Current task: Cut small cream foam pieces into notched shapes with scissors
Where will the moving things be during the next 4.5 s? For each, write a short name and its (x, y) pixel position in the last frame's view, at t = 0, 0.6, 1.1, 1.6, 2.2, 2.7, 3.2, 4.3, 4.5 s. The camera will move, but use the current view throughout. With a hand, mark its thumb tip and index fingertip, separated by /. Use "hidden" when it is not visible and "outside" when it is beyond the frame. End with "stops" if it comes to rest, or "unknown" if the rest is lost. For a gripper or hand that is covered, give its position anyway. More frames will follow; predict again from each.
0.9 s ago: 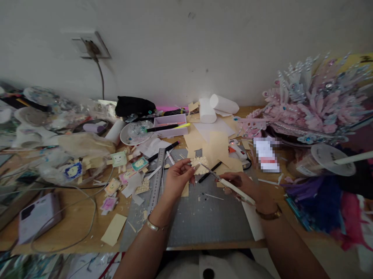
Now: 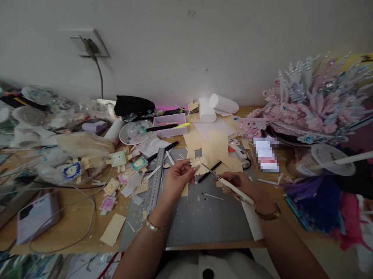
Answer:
left hand: (200, 168)/(193, 162) (200, 168)/(193, 162) (203, 170)/(194, 166) (207, 172)/(203, 178) (204, 170)/(199, 176) (204, 169)/(199, 177) (200, 166)/(194, 176) (190, 159)/(187, 170) (190, 159)/(187, 170)
right hand: (219, 187)/(216, 184) (220, 192)/(218, 185) (223, 178)/(218, 179) (220, 179)/(217, 182) (219, 180)/(217, 181) (218, 180)/(216, 180) (217, 184)/(215, 181) (215, 185)/(213, 187) (214, 186)/(212, 188)

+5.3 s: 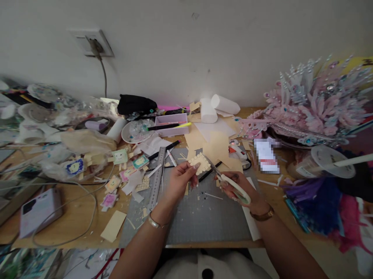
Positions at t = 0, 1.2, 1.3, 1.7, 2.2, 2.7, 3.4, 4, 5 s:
left hand: (200, 166)/(193, 174) (203, 167)/(197, 177) (203, 167)/(197, 177) (201, 165)/(195, 175) (194, 162)/(190, 173) (191, 158)/(189, 168) (187, 157)/(185, 168) (198, 163)/(192, 173) (204, 168)/(197, 180)
right hand: (219, 181)/(216, 183) (221, 176)/(216, 182) (220, 175)/(215, 182) (218, 179)/(215, 182) (217, 180)/(214, 182) (215, 184)/(213, 184) (213, 189)/(212, 186) (218, 184)/(217, 183) (216, 183)/(215, 183)

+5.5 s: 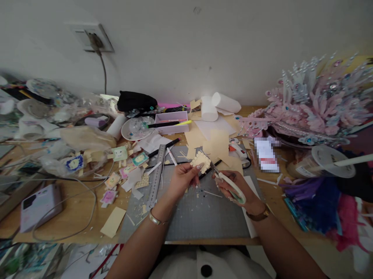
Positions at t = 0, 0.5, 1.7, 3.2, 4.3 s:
white-handled scissors: (221, 174) (220, 174) (223, 168) (232, 165) (232, 164)
notched cream foam piece: (201, 162) (201, 162) (202, 166) (212, 167) (192, 159)
left hand: (204, 165)/(197, 179) (204, 165)/(197, 179) (202, 164)/(196, 175) (210, 173)/(208, 171) (188, 158)/(186, 155)
right hand: (215, 180)/(218, 184) (215, 181)/(216, 182) (225, 170)/(213, 170) (221, 170)/(225, 167) (222, 167)/(227, 164)

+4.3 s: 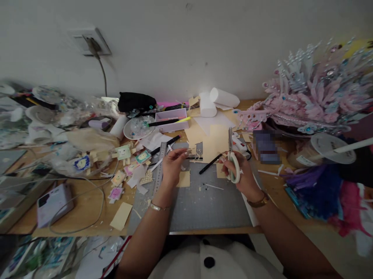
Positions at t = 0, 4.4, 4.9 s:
white-handled scissors: (232, 157) (219, 185) (219, 185)

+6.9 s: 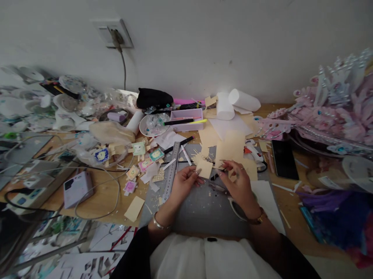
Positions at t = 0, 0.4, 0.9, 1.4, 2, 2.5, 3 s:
white-handled scissors: (228, 195) (226, 192) (236, 192) (241, 201) stops
square cream foam piece: (204, 169) (193, 182) (194, 179) (200, 180) (200, 180) (203, 177) (203, 177)
black pen: (215, 177) (215, 177) (215, 177) (223, 171) (233, 174) (213, 181) (212, 183)
white pen: (187, 157) (187, 157) (187, 157) (187, 157) (187, 160) (169, 158) (191, 162)
left hand: (202, 170)/(201, 170) (188, 185)/(187, 179) (192, 181)/(189, 178) (182, 168)/(184, 164) (180, 159)/(184, 157) (175, 157)/(173, 156) (192, 169)/(193, 170)
right hand: (222, 171)/(222, 163) (216, 187)/(217, 182) (231, 180)/(235, 178) (230, 168)/(225, 167) (226, 169)/(221, 162) (214, 184)/(206, 178) (214, 188)/(204, 182)

